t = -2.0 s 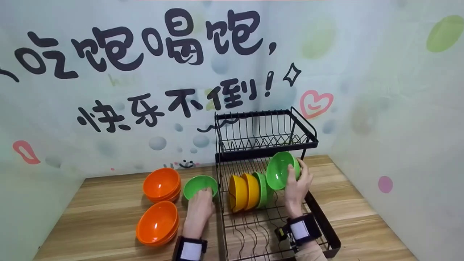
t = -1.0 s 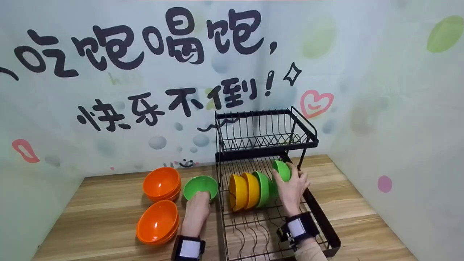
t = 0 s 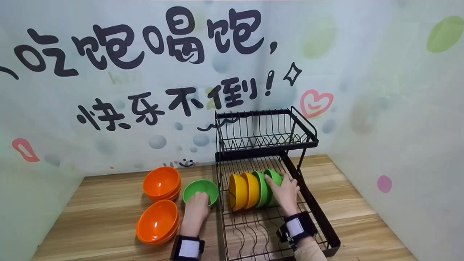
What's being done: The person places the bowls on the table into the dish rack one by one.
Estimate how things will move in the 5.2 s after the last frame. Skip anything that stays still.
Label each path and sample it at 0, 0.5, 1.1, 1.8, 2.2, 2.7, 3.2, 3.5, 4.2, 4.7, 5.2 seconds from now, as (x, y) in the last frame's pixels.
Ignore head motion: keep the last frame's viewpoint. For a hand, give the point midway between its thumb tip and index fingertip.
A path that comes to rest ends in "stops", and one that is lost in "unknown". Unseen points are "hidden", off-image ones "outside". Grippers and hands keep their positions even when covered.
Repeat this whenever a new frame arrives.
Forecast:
green bowl: (200, 192) (200, 193) (199, 195) (201, 188) (208, 184) (216, 182) (227, 178) (237, 177) (245, 177) (253, 174) (263, 171)
left hand: (203, 202) (203, 201) (204, 200) (208, 196) (214, 194) (221, 194) (230, 192) (238, 193) (246, 192) (243, 186) (229, 184)
right hand: (272, 169) (273, 170) (274, 169) (270, 165) (268, 163) (263, 162) (259, 162) (259, 162) (260, 162) (268, 160) (279, 158)

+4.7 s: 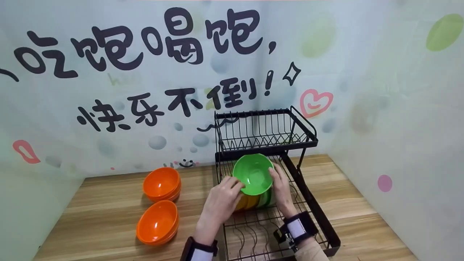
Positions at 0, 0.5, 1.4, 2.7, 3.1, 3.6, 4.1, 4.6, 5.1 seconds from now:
green bowl: (253, 174) (263, 171) (287, 168) (290, 175) (284, 181) stops
left hand: (243, 186) (229, 184) (221, 200) (220, 201) (219, 201) (220, 201) (220, 201) (219, 201) (197, 195)
right hand: (267, 160) (278, 158) (300, 156) (288, 164) stops

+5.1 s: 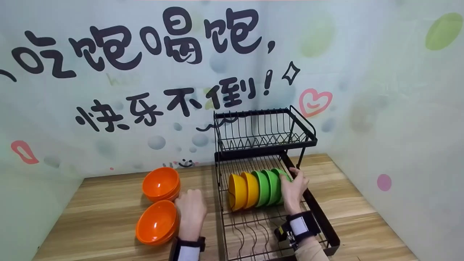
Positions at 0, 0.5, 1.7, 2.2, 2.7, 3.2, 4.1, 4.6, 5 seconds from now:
orange bowl: (156, 221) (152, 222) (151, 220) (151, 206) (162, 190) (185, 179) (205, 176) (213, 176) (225, 177)
left hand: (197, 195) (168, 197) (173, 202) (173, 194) (179, 187) (194, 186) (209, 189) (216, 191) (224, 192)
right hand: (285, 166) (282, 165) (280, 165) (279, 164) (279, 164) (278, 163) (270, 160) (265, 161) (262, 162)

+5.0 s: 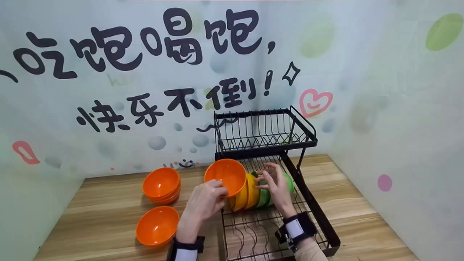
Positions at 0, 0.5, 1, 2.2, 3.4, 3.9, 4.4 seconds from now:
orange bowl: (225, 178) (238, 178) (244, 179) (248, 182) (247, 196) (253, 214) (250, 224)
left hand: (225, 192) (236, 194) (240, 195) (219, 191) (220, 199) stops
right hand: (262, 163) (259, 163) (258, 164) (259, 166) (250, 174) (246, 189) (241, 197)

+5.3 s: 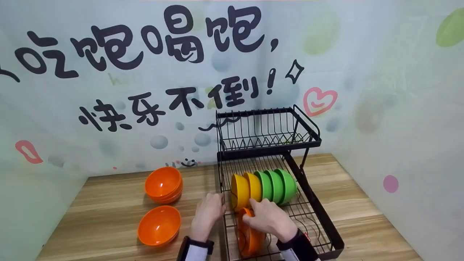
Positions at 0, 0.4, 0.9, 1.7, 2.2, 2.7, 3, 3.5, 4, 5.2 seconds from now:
orange bowl: (159, 225) (159, 225) (159, 225) (159, 225) (159, 225) (159, 225) (156, 226) (158, 227) (167, 213) (224, 179)
left hand: (222, 200) (222, 200) (221, 200) (222, 200) (205, 198) (180, 207) (179, 209) (181, 208) (189, 202) (226, 191)
right hand: (247, 208) (246, 207) (246, 202) (251, 190) (251, 189) (251, 190) (251, 190) (249, 191) (249, 191) (252, 172)

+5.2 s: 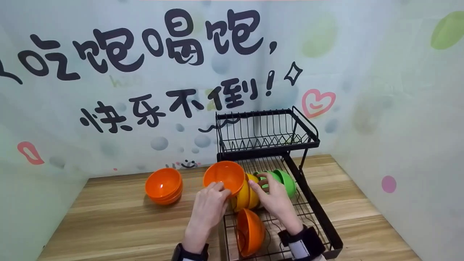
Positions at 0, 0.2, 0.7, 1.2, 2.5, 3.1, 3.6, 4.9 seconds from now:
orange bowl: (223, 179) (230, 178) (243, 179) (247, 180) (269, 202) (269, 222) (266, 229) (266, 230)
left hand: (226, 191) (230, 192) (242, 195) (242, 194) (221, 211) (222, 212) (222, 212) (209, 193)
right hand: (252, 172) (254, 171) (257, 168) (260, 166) (267, 178) (261, 200) (257, 204) (259, 197)

